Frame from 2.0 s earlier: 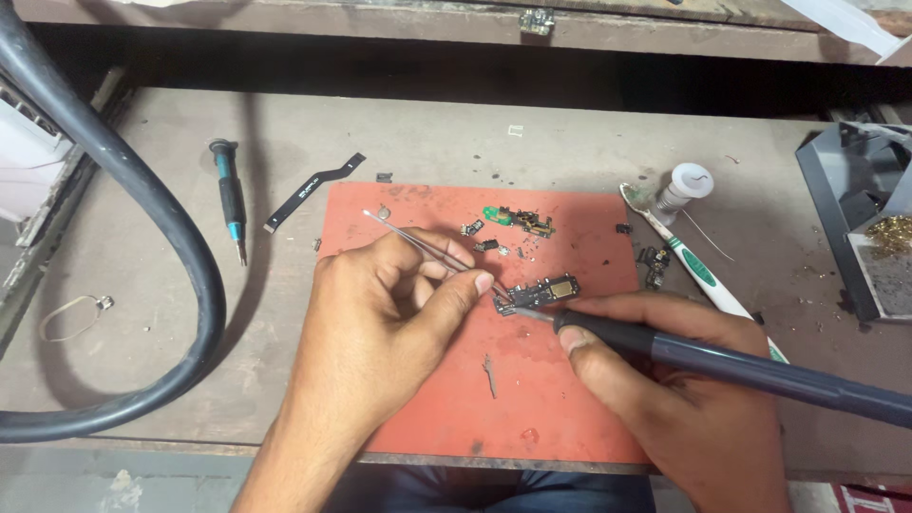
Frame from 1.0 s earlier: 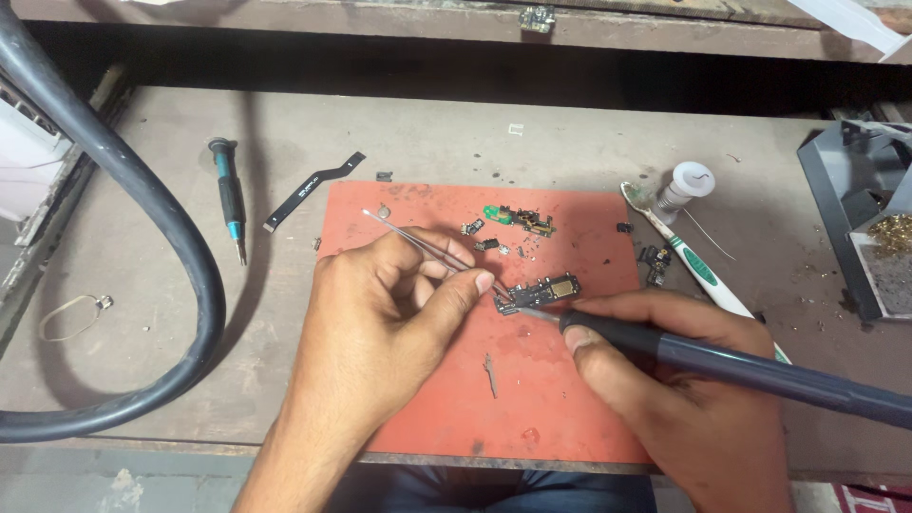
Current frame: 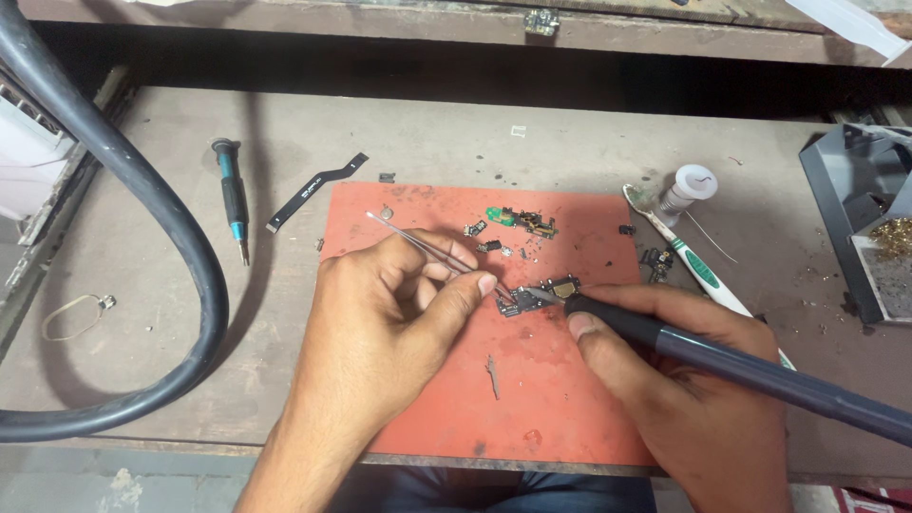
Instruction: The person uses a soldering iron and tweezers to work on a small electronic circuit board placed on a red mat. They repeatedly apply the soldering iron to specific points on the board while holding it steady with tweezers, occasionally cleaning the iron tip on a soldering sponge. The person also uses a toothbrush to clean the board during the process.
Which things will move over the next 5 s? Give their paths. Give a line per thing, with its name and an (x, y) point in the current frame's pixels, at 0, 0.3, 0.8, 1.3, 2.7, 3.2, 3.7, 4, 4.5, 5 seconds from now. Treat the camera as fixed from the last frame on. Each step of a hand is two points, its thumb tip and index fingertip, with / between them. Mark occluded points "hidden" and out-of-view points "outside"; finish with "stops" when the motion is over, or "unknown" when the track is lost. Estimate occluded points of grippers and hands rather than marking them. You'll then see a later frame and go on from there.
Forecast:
dark blue soldering iron: (732, 366) (733, 367) (733, 368) (735, 367) (736, 364) (736, 366) (735, 366) (732, 367) (758, 367) (753, 367)
right hand: (586, 326)/(587, 301) (590, 328)/(590, 304) (583, 323)/(584, 296) (586, 322)/(587, 298) (592, 330)/(591, 303) (591, 329)/(590, 303) (590, 326)/(590, 300) (580, 320)/(584, 289) (607, 311)/(610, 288) (607, 318)/(609, 301)

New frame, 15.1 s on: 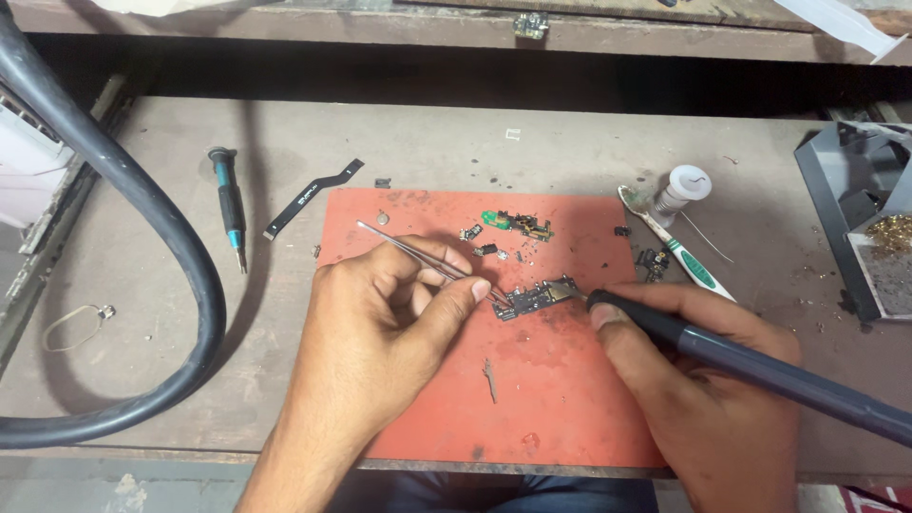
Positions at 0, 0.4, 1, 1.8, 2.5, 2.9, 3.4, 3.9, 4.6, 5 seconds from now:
dark blue soldering iron: (752, 368) (751, 367) (753, 369) (756, 368) (775, 369) stops
right hand: (611, 317)/(613, 300) (607, 317)/(609, 300) (611, 318)/(612, 298) (611, 320)/(616, 303) (632, 310)/(634, 291) (631, 309)/(633, 288) (632, 311)/(631, 292) (630, 312)/(629, 294) (635, 309)/(634, 292) (629, 310)/(626, 293)

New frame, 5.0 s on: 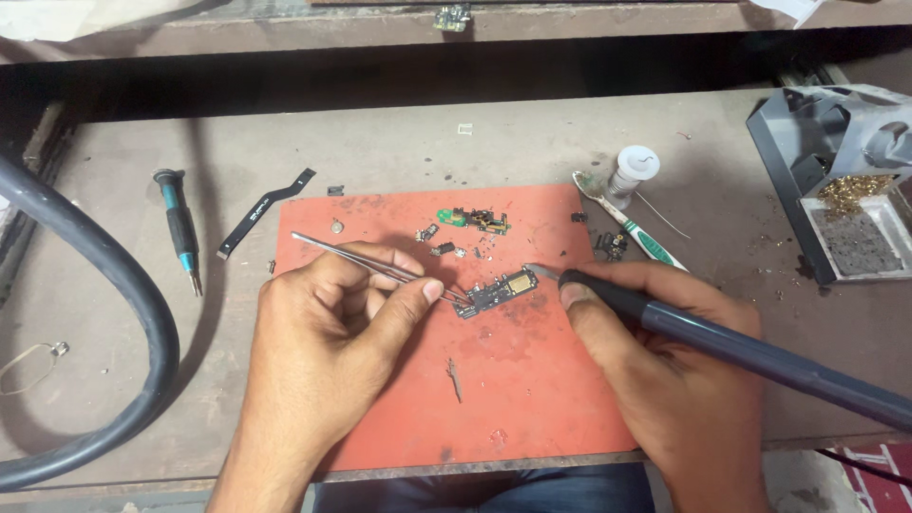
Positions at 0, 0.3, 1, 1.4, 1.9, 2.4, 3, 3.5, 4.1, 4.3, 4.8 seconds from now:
dark blue soldering iron: (720, 342) (721, 344) (726, 344) (724, 345) (719, 342) (729, 339) (729, 341) (723, 340) (825, 347) outside outside
metal tweezers: (379, 266) (379, 266) (379, 267) (377, 267) (381, 267) (380, 267) (379, 267) (379, 268) (448, 205) (549, 171) (566, 227)
left hand: (426, 288)/(423, 287) (427, 287)/(421, 287) (427, 289)/(421, 287) (426, 288)/(423, 286) (426, 288)/(420, 290) (426, 290)/(423, 288) (426, 288)/(423, 286) (424, 290)/(421, 288) (477, 242)/(454, 234) (529, 226)/(501, 212) (540, 232)/(507, 215)
right hand: (577, 299)/(575, 282) (580, 300)/(579, 284) (583, 299)/(585, 284) (583, 300)/(584, 279) (581, 300)/(584, 287) (585, 293)/(589, 287) (586, 292)/(593, 286) (580, 294)/(586, 285) (665, 281)/(678, 241) (746, 269)/(743, 244) (811, 288)/(795, 262)

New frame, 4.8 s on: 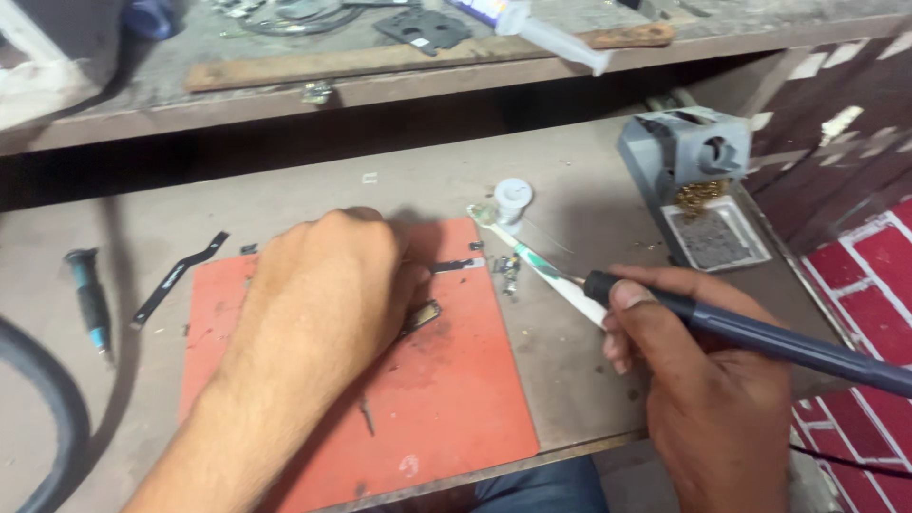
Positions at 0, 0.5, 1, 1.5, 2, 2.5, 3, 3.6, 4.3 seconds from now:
dark blue soldering iron: (755, 333) (907, 268) (872, 253) (866, 259) (830, 276) (856, 275) (880, 270) (838, 275) (846, 267)
metal tweezers: (445, 266) (382, 283) stops
left hand: (414, 276)/(384, 264) (659, 168)/(678, 128) (689, 147)/(681, 135) (680, 154)/(679, 137) (677, 153)/(674, 138) (674, 156)/(671, 141) stops
right hand: (627, 297)/(619, 276) (790, 229)/(787, 208) (751, 223)/(755, 213) (748, 229)/(748, 218) (736, 241)/(741, 223) (755, 224)/(759, 211) (758, 236)/(758, 221) (741, 231)/(744, 215) (740, 230)/(740, 215)

